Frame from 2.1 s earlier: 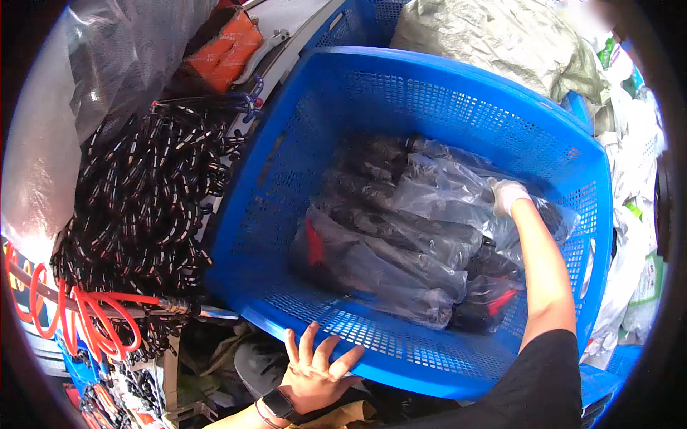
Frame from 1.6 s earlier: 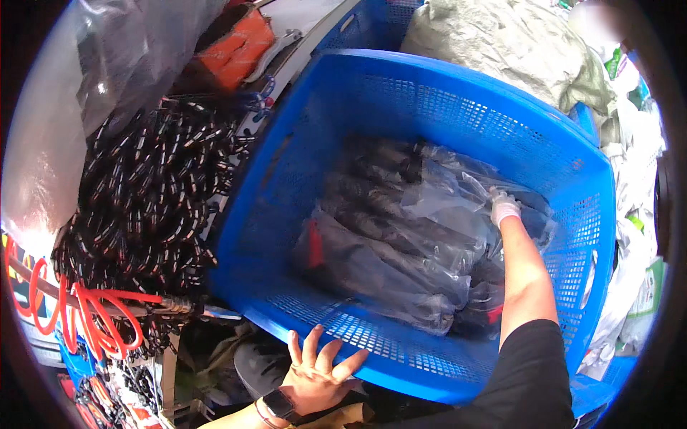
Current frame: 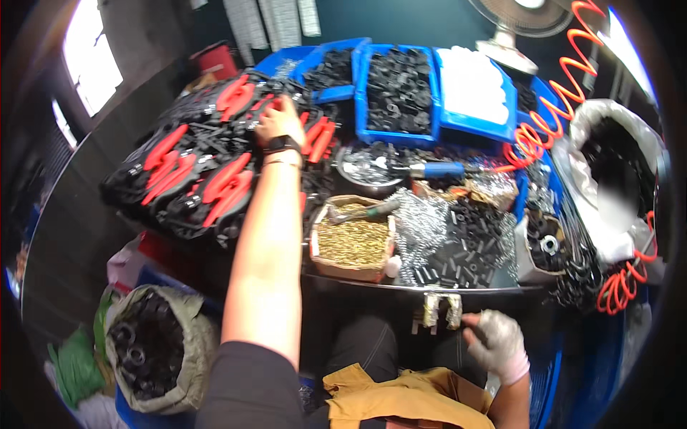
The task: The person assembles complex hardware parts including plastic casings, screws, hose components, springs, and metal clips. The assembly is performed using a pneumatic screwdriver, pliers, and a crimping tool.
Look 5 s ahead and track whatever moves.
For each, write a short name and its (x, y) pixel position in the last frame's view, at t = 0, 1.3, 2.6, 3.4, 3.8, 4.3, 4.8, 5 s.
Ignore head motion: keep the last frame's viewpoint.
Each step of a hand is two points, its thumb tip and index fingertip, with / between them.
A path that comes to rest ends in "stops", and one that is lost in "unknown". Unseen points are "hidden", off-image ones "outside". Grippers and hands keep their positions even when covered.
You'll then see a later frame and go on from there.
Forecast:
black and red caulking gun handle: (268, 107) (449, 316) (456, 323) (448, 311) (462, 306) (448, 310) (444, 310) (448, 319)
small metal spring: hidden hidden (500, 229) (487, 284) (485, 303) hidden hidden hidden
flat metal locking plate: hidden hidden hidden hidden hidden hidden (550, 168) (518, 295)
left hand: (292, 120)/(274, 102) (455, 317)/(449, 285) (453, 310)/(462, 301) (441, 303)/(442, 287) (466, 321)/(463, 297) (437, 297)/(457, 279) (441, 293)/(455, 282) (440, 302)/(451, 288)
right hand: (468, 334)/(470, 319) (478, 298)/(481, 303) (508, 241)/(504, 230) (484, 291)/(490, 274) (481, 316)/(484, 305) (537, 198)/(539, 196) (557, 172)/(556, 169) (538, 295)/(536, 283)

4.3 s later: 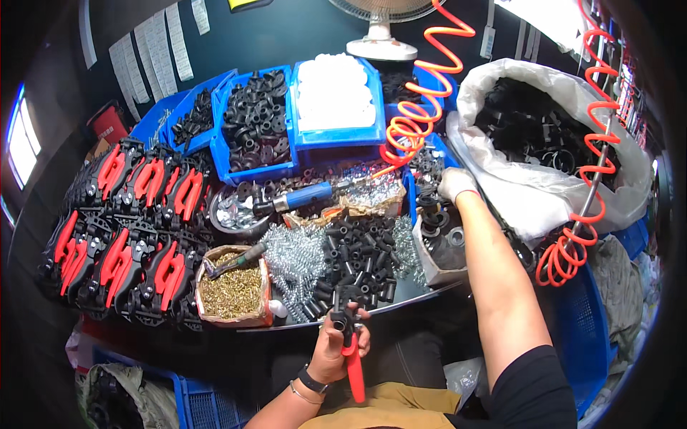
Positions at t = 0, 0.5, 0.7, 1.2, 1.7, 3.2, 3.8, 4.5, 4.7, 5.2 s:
black and red caulking gun handle: (347, 338) (343, 338) (347, 348) (373, 365) (386, 399) (297, 325) (322, 340) (364, 314) (201, 264) (200, 342)
flat metal locking plate: hidden (446, 153) (409, 317) (388, 379) (397, 398) hidden hidden (379, 311) (240, 281) (229, 361)
long metal plunger rod: hidden hidden hidden hidden hidden (567, 225) (583, 292) (492, 344) (373, 328) (294, 401)
left hand: (326, 329)/(353, 302) (332, 323)/(349, 307) (330, 334)/(343, 316) (380, 376)/(370, 335) (398, 408)/(415, 370) (298, 295)/(311, 303) (310, 324)/(328, 298) (380, 322)/(358, 287) (247, 298)/(208, 255) (208, 379)/(201, 329)
right hand: (443, 185)/(447, 182) (455, 154)/(454, 151) (434, 312)/(429, 299) (400, 396)/(399, 395) (411, 396)/(409, 383) (582, 242)/(575, 248) (595, 348)/(594, 346) (572, 360)/(574, 359) (472, 357)/(470, 362) (319, 168)/(320, 164)

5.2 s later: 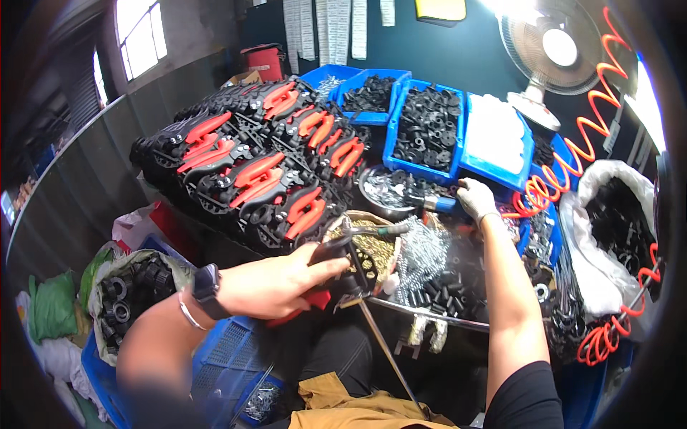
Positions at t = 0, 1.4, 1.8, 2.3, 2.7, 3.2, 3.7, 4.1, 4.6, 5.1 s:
black and red caulking gun handle: (335, 273) (546, 260) (517, 269) (517, 263) (454, 337) (416, 370) (420, 351) stops
flat metal locking plate: (352, 300) hidden (523, 320) (519, 323) (465, 366) hidden hidden hidden hidden hidden
long metal plunger rod: (391, 356) (507, 388) (488, 381) (487, 383) (462, 394) hidden hidden hidden hidden hidden
small metal nut: (455, 190) (570, 269) (538, 275) (542, 275) hidden hidden hidden hidden hidden hidden
small black plastic sleeve: hidden hidden hidden hidden hidden hidden hidden hidden (456, 289) (521, 285)
left hand: (313, 310)/(347, 262) (533, 306)/(558, 292) (503, 312)/(516, 292) (495, 316)/(507, 298) (434, 370)/(443, 371) (387, 410)/(419, 420) (401, 390)/(416, 381) (137, 301)/(128, 296) (146, 319)/(146, 318) (138, 315)/(137, 313)
right hand: (461, 187)/(461, 184) (573, 289)/(580, 270) (562, 323)/(572, 287) (539, 298)/(574, 230) (451, 368)/(443, 355) (417, 370)/(420, 358) (444, 247)/(447, 242) (454, 244)/(449, 221) (455, 282)/(455, 259) (507, 303)/(508, 294)

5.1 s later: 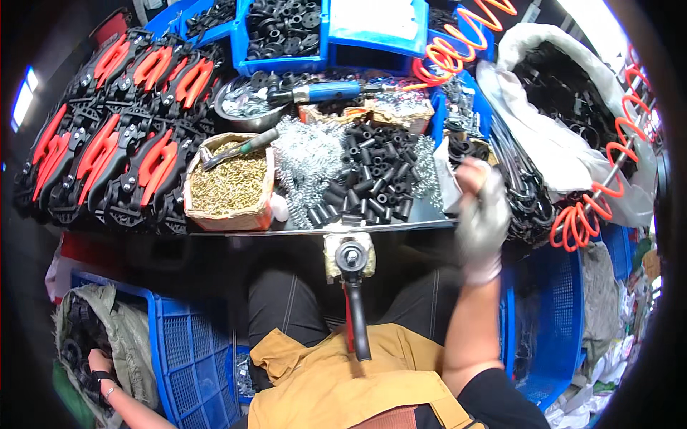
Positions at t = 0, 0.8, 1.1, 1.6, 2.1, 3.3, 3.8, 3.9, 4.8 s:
round black plastic cap: (97, 352) (272, 261) (362, 252) stops
small black plastic sleeve: (468, 172) (363, 253) hidden hidden hidden hidden hidden hidden hidden
small white glue bottle: (279, 207) (279, 207) (279, 207) (288, 202) (327, 219) (387, 269) (384, 267) (389, 266) (385, 274)
black threaded flange piece: hidden hidden hidden hidden (281, 62) (359, 284) (354, 286) stops
left hand: (104, 354)/(103, 352) (297, 285)/(258, 234) (374, 273)/(349, 222) (212, 72)/(198, 63) (310, 77)/(294, 72) (366, 301)/(348, 267) (363, 299)/(347, 268) (363, 299)/(347, 267) (345, 285)/(344, 279)
right hand: (454, 198)/(453, 187) (380, 266)/(376, 248) (396, 266)/(402, 217) (300, 219)/(298, 194) (334, 238)/(328, 207) (404, 267)/(401, 262) (403, 268)/(399, 263) (406, 267)/(403, 262) (404, 275)/(402, 269)

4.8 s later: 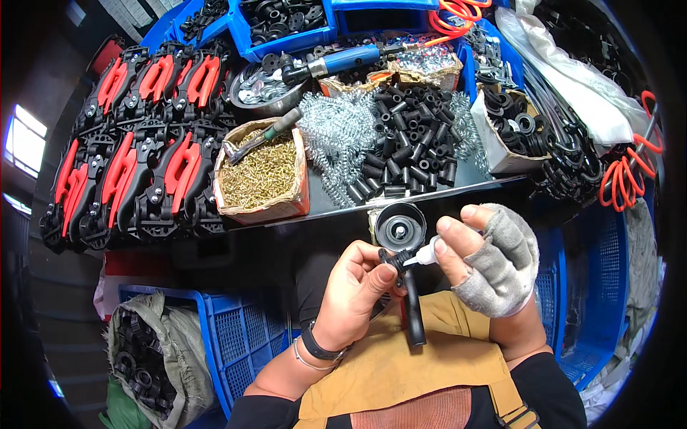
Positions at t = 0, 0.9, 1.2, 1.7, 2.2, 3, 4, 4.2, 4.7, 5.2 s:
black and red caulking gun handle: (409, 292) (409, 292) (409, 292) (409, 292) (402, 288) (402, 286) (403, 285) (403, 287) (391, 290) (399, 295)
round black plastic cap: (399, 227) (399, 227) (399, 227) (415, 229) (405, 228) (403, 222) (413, 227) (405, 227) (404, 233) (409, 228)
small white glue bottle: (427, 254) (315, 185) stops
black threaded flange piece: (394, 263) (366, 260) (353, 250) (415, 227) (405, 230) (406, 223) (405, 227) (405, 228) hidden hidden
blue pneumatic driver with coiled hose: (343, 60) (343, 60) (343, 60) (359, 60) (491, 250) (471, 234) (489, 218) (515, 235) (476, 213) (471, 215)
left hand: (387, 268)/(386, 259) (358, 270)/(361, 255) (363, 266)/(350, 236) (418, 243)/(413, 210) (420, 261)/(396, 214) (440, 235)/(385, 207) (442, 248)/(403, 212) (435, 249)/(391, 199) (433, 249)/(387, 206) (437, 241)/(394, 204)
right hand: (449, 250)/(446, 245) (324, 200)/(326, 181) (336, 168)/(317, 123) (349, 73)/(339, 52) (482, 286)/(482, 235) (461, 267)/(462, 228) (482, 244)/(468, 212) (513, 267)/(491, 226) (478, 241)/(453, 214) (472, 246)/(461, 219)

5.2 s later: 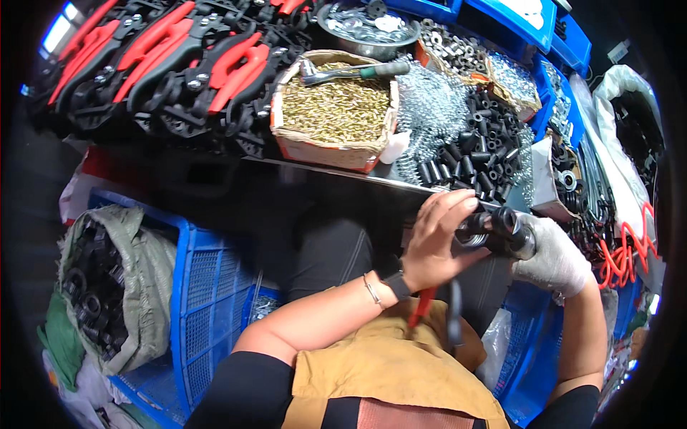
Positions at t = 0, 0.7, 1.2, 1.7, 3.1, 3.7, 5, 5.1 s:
black and red caulking gun handle: (449, 292) (438, 287) (435, 290) (415, 275) hidden (460, 279) stops
round black plastic cap: (470, 228) (461, 218) (454, 226) (460, 224) hidden (468, 224) (478, 231) (478, 231)
black threaded flange piece: hidden hidden (452, 230) (457, 226) hidden hidden (478, 231) (478, 231)
blue pneumatic driver with coiled hose: (520, 238) (472, 96) (451, 44) stops
black plastic disc: hidden hidden hidden hidden hidden outside (425, 14) (495, 151)
left hand: (481, 250)/(474, 201) (476, 235)/(477, 184) (472, 236)/(470, 193) (472, 236)/(480, 202) (538, 6)/(540, 2) outside (428, 12)/(424, 16) (478, 163)/(480, 147)
right hand: (514, 266)/(510, 239) (451, 106)/(437, 75) (510, 185)/(507, 169) (401, 236)/(400, 230) (493, 243)/(501, 231) (469, 222)/(489, 216) (512, 227)/(502, 228) (519, 214)/(513, 217)

